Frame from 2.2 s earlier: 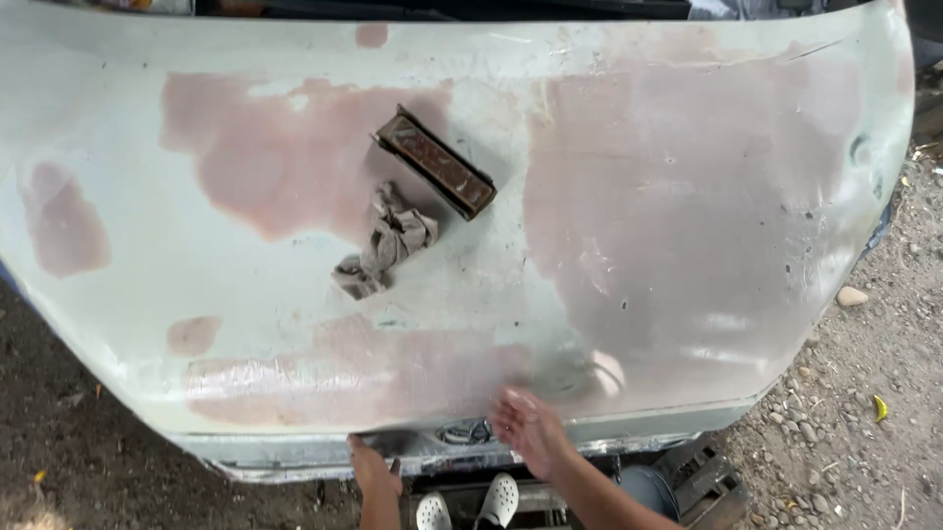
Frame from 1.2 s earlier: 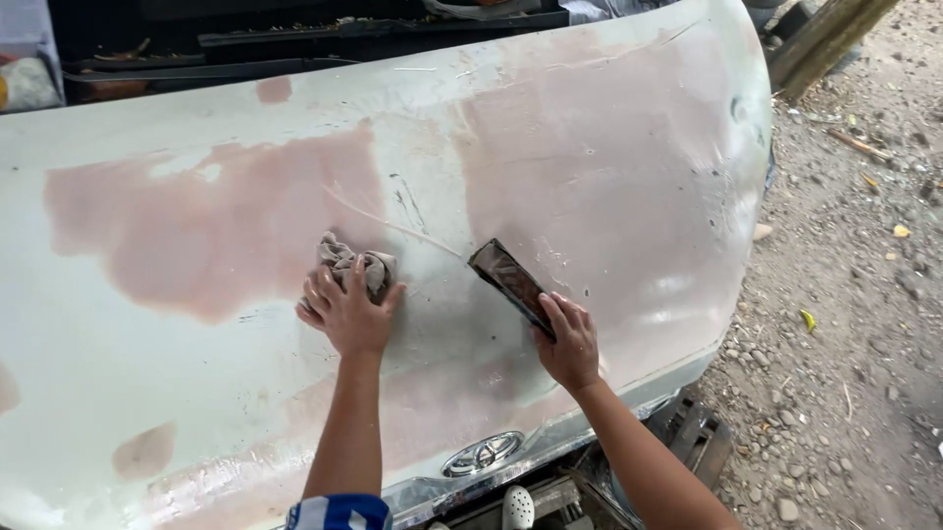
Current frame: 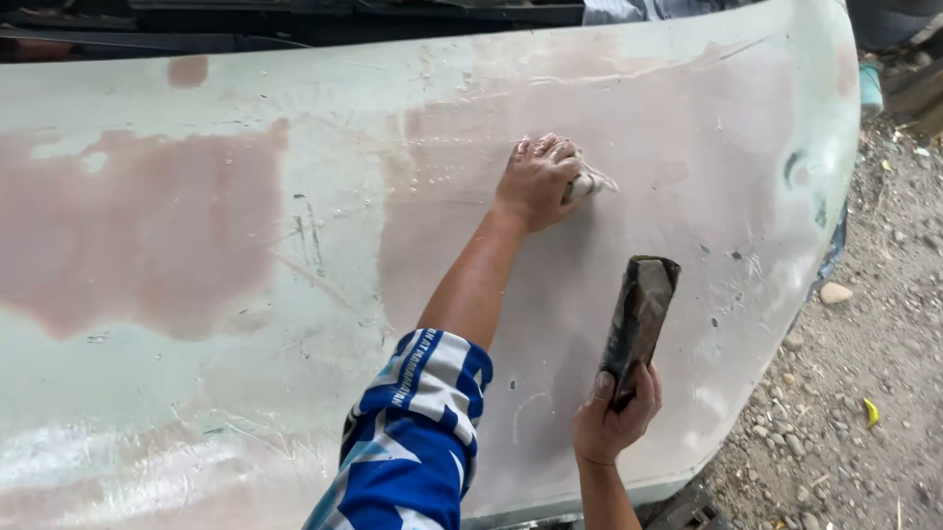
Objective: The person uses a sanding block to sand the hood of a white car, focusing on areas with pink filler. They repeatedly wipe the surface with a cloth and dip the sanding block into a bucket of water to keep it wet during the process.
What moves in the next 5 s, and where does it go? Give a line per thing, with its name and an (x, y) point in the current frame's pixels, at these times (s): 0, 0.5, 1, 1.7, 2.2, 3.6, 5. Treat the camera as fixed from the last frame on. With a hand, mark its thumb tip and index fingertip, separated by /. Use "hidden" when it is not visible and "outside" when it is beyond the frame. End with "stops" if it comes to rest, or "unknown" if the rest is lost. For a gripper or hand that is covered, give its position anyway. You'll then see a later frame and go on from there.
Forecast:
dark rectangular sanding block: (637, 333) (603, 322) (646, 327) (496, 317) (491, 293) (521, 271) (500, 251)
crumpled gray cloth: (575, 175) (209, 180) (634, 175) (235, 235) (227, 240) (320, 275) (314, 280)
left hand: (574, 193)/(571, 162) (237, 182)/(205, 172) (620, 193)/(635, 180) (280, 246)/(254, 222) (287, 254)/(259, 231) (368, 293)/(348, 268) (366, 291)/(342, 266)
right hand: (607, 376)/(642, 366) (596, 363)/(622, 354) (624, 373)/(657, 364) (494, 349)/(493, 304) (490, 304)/(489, 265) (524, 294)/(520, 252) (504, 278)/(491, 235)

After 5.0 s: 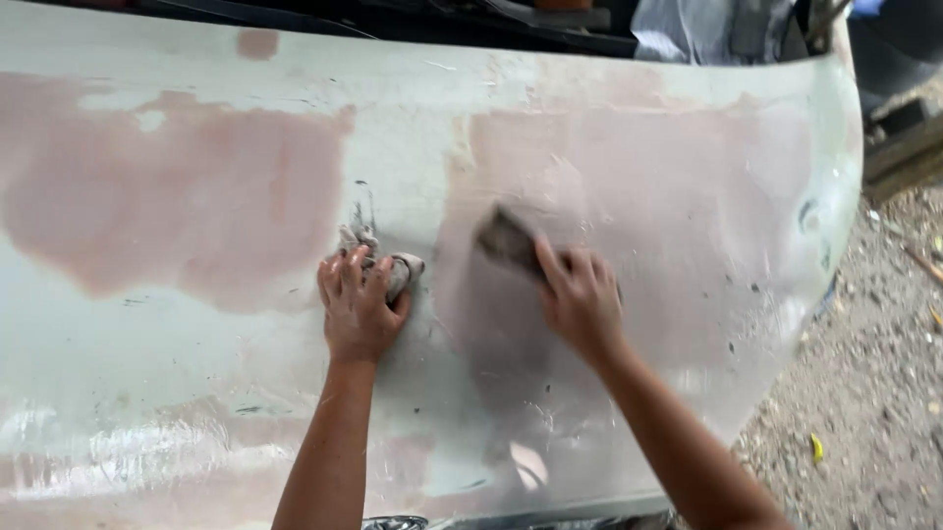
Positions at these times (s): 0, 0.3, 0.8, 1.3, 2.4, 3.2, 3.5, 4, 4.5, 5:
dark rectangular sanding block: (539, 256) (514, 147) (555, 147) (547, 154) (541, 189) (535, 210) (551, 280) (518, 233) (528, 285) (425, 284)
crumpled gray cloth: (376, 265) (373, 264) (384, 262) (383, 261) (381, 264) (378, 269) (374, 268) (362, 247) (359, 229) (265, 324)
left hand: (400, 283)/(385, 254) (399, 288)/(385, 259) (407, 284)/(394, 257) (403, 284)/(393, 258) (402, 285)/(389, 258) (402, 289)/(388, 260) (398, 287)/(384, 260) (397, 259)/(366, 243) (375, 234)/(374, 236) (293, 330)/(250, 325)
right hand: (543, 283)/(541, 240) (511, 173)/(513, 129) (545, 161)/(562, 122) (537, 173)/(552, 130) (537, 217)/(546, 165) (525, 229)/(542, 187) (539, 298)/(561, 251) (509, 255)/(527, 211) (514, 305)/(545, 271) (401, 300)/(467, 266)

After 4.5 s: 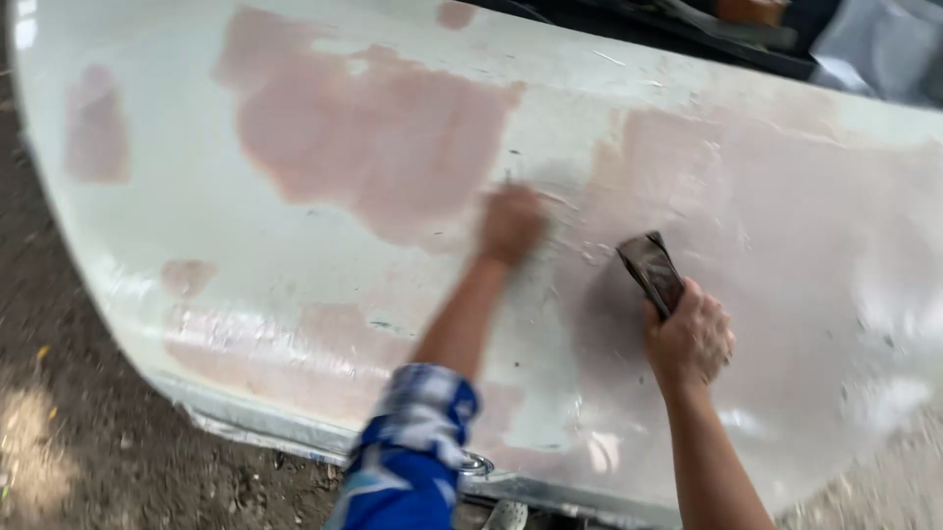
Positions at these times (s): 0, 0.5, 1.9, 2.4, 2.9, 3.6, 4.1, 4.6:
dark rectangular sanding block: (666, 290) (568, 263) outside outside (938, 439) outside (940, 273) (669, 348)
crumpled gray cloth: (516, 203) (428, 261) outside outside (923, 483) outside outside (782, 297)
left hand: (529, 211)/(526, 213) (449, 273)/(415, 260) outside outside outside/(911, 425) outside (907, 312)/(936, 261) (664, 394)/(657, 367)
right hand: (646, 306)/(688, 281) (545, 271)/(610, 257) outside outside outside outside outside (789, 324)/(792, 304)

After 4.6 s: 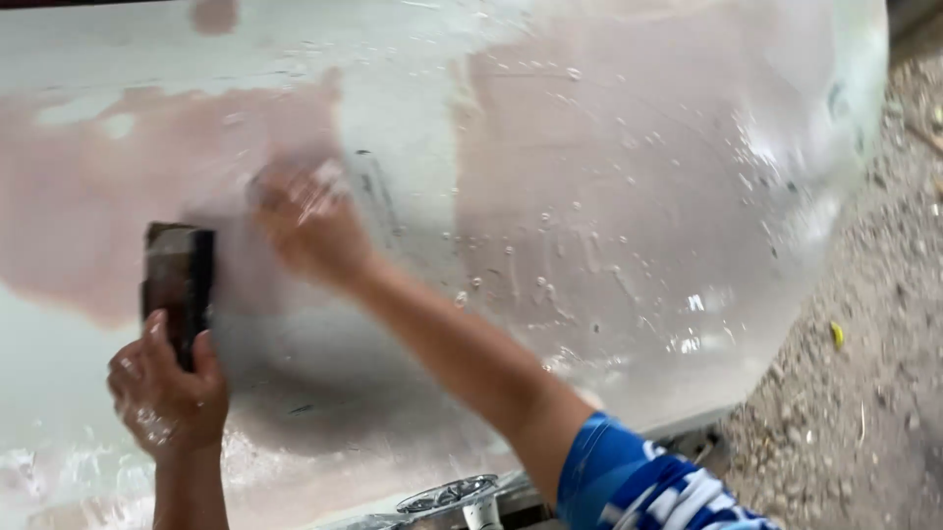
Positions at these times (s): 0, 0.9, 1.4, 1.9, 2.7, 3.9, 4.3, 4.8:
dark rectangular sanding block: (178, 302) (240, 327) (404, 271) (548, 184) (517, 161) (516, 127) (508, 51) (490, 67)
crumpled gray cloth: (287, 188) (430, 301) (622, 119) (638, 101) stops
left hand: (210, 341)/(170, 327) (283, 354)/(233, 345) (423, 282)/(389, 277) (532, 284)/(512, 233) (314, 303)/(252, 271) stops
right hand: (299, 210)/(285, 193) (428, 298)/(424, 288) (607, 114)/(627, 71) (539, 221)/(570, 153) (524, 185)/(528, 133) (520, 153)/(522, 95) (504, 102)/(515, 41) (501, 111)/(509, 50)

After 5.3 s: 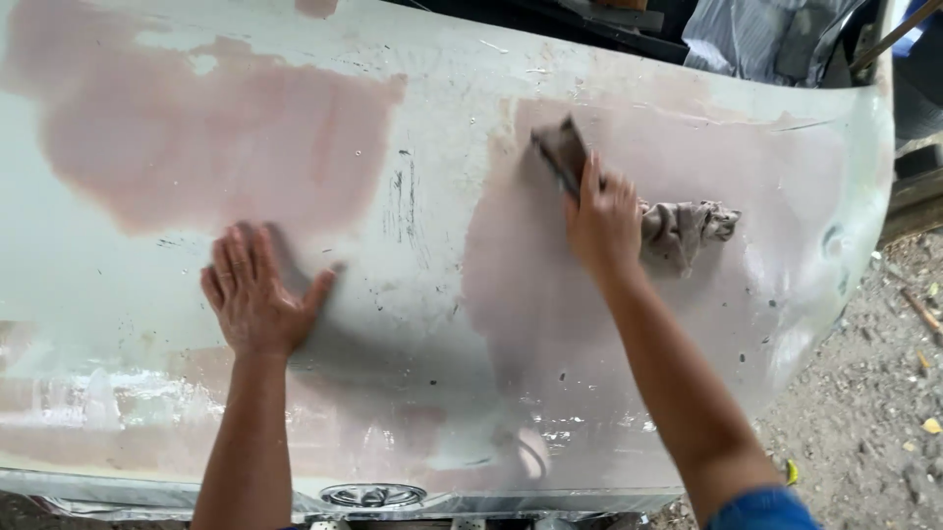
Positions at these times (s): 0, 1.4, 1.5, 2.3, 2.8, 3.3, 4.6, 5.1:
dark rectangular sanding block: (578, 171) (535, 141) (533, 143) (534, 200) (534, 178) (535, 162) (555, 257) (560, 255)
left hand: (328, 274)/(255, 227) (319, 261)/(237, 223) (317, 258)/(237, 219) (325, 255)/(245, 218) (322, 255)/(242, 217) (328, 257)/(249, 216) stops
right hand: (573, 198)/(603, 153) (527, 177)/(550, 130) (524, 175)/(554, 130) (530, 224)/(558, 187) (530, 204)/(561, 172) (527, 198)/(559, 163) (548, 265)/(577, 229) (554, 272)/(588, 238)

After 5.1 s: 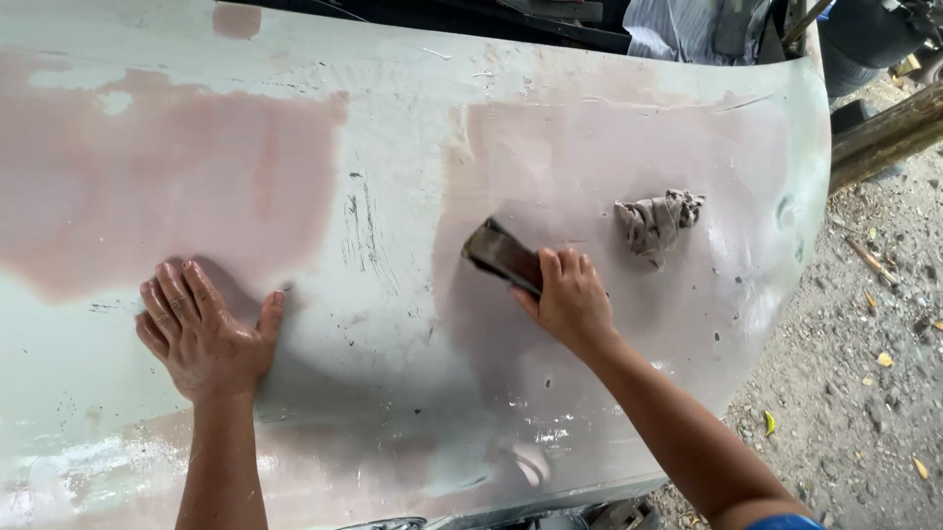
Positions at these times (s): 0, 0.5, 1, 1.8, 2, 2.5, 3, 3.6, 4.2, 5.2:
dark rectangular sanding block: (520, 266) (522, 267) (527, 272) (511, 168) (513, 267) (521, 257) (525, 266) (500, 195) (514, 140) (545, 126)
right hand: (516, 284)/(545, 246) (514, 287)/(540, 249) (522, 287)/(537, 238) (503, 205)/(539, 175) (512, 278)/(543, 240) (516, 277)/(548, 246) (518, 282)/(550, 247) (497, 225)/(524, 192) (496, 176)/(533, 153) (530, 166)/(569, 141)

